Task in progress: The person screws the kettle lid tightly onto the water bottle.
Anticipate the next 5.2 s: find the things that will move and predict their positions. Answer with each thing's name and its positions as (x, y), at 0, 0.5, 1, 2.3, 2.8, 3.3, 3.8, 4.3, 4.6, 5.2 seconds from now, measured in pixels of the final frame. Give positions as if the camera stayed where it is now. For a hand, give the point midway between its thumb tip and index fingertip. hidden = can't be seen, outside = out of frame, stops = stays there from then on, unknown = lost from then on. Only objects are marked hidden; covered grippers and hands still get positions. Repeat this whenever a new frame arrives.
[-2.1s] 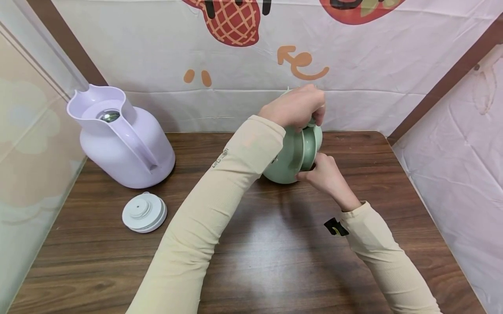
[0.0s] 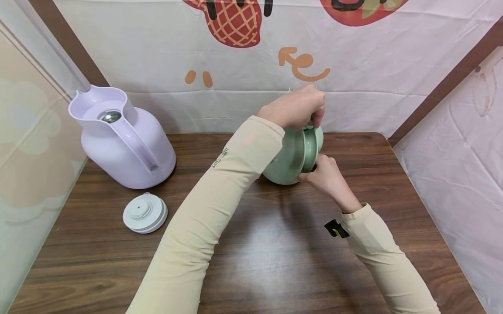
left hand: (295, 120) (293, 121) (294, 121) (288, 126) (268, 136) (243, 169) (227, 200) (226, 221) stops

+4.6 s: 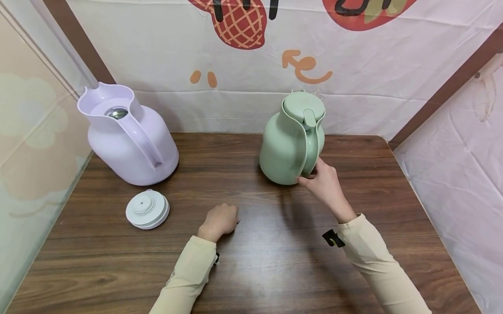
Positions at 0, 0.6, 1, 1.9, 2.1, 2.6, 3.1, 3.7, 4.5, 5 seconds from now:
green thermos jug: (293, 142) (293, 141) (296, 141) (315, 135) (322, 134) (337, 130) (351, 127) (360, 124) stops
right hand: (289, 169) (291, 169) (297, 169) (318, 164) (324, 163) (340, 157) (354, 154) (365, 150) (365, 149) (362, 157)

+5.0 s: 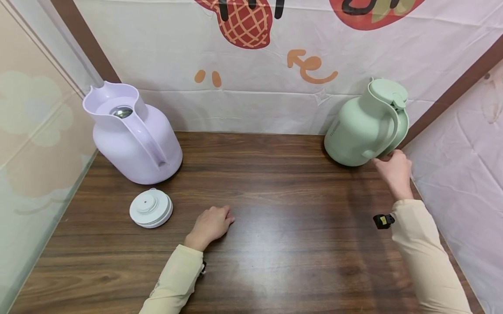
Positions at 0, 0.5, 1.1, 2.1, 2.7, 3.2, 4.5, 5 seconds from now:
purple thermos jug: (134, 136) (134, 136) (134, 136) (134, 136) (134, 135) (133, 135) (143, 135) (157, 136)
left hand: (221, 220) (210, 221) (207, 220) (169, 178) (156, 173) (156, 163) (156, 169) (166, 173)
right hand: (368, 158) (338, 173) (305, 206) (301, 216) stops

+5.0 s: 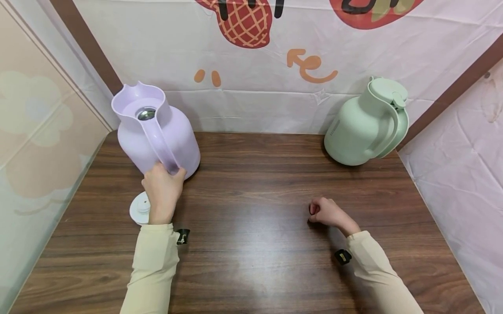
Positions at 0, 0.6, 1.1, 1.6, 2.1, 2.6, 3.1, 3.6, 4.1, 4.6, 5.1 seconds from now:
purple thermos jug: (156, 135) (186, 134) (208, 133) (229, 134) (251, 135) (264, 135) (272, 134) (276, 133) stops
left hand: (165, 172) (192, 174) (213, 174) (230, 174) (250, 174) (261, 176) (268, 175) (273, 173) (273, 171) (273, 170) (264, 172)

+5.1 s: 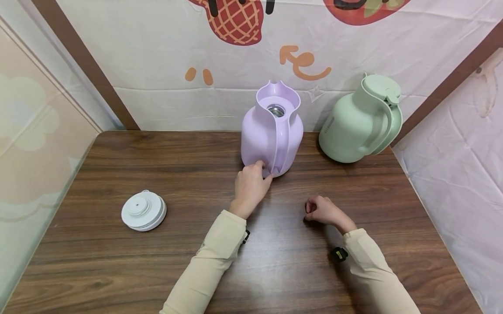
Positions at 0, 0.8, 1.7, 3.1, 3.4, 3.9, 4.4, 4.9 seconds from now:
left hand: (258, 172) (230, 204) (225, 210) stops
right hand: (297, 215) (297, 215) (296, 214) (275, 178) (266, 171) (265, 169) stops

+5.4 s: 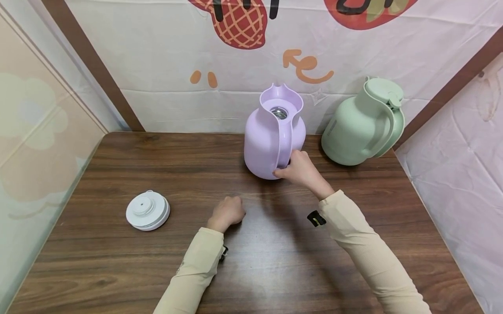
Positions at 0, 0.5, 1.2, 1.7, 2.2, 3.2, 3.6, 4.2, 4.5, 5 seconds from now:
round white lid: (148, 210) (148, 210) (148, 210) (148, 210) (147, 210) (148, 210) (148, 210) (153, 201) (158, 193) (171, 175)
left hand: (230, 209) (214, 206) (186, 194) (163, 196) (150, 204) (148, 206) (146, 205) (149, 195) (155, 186) (165, 169)

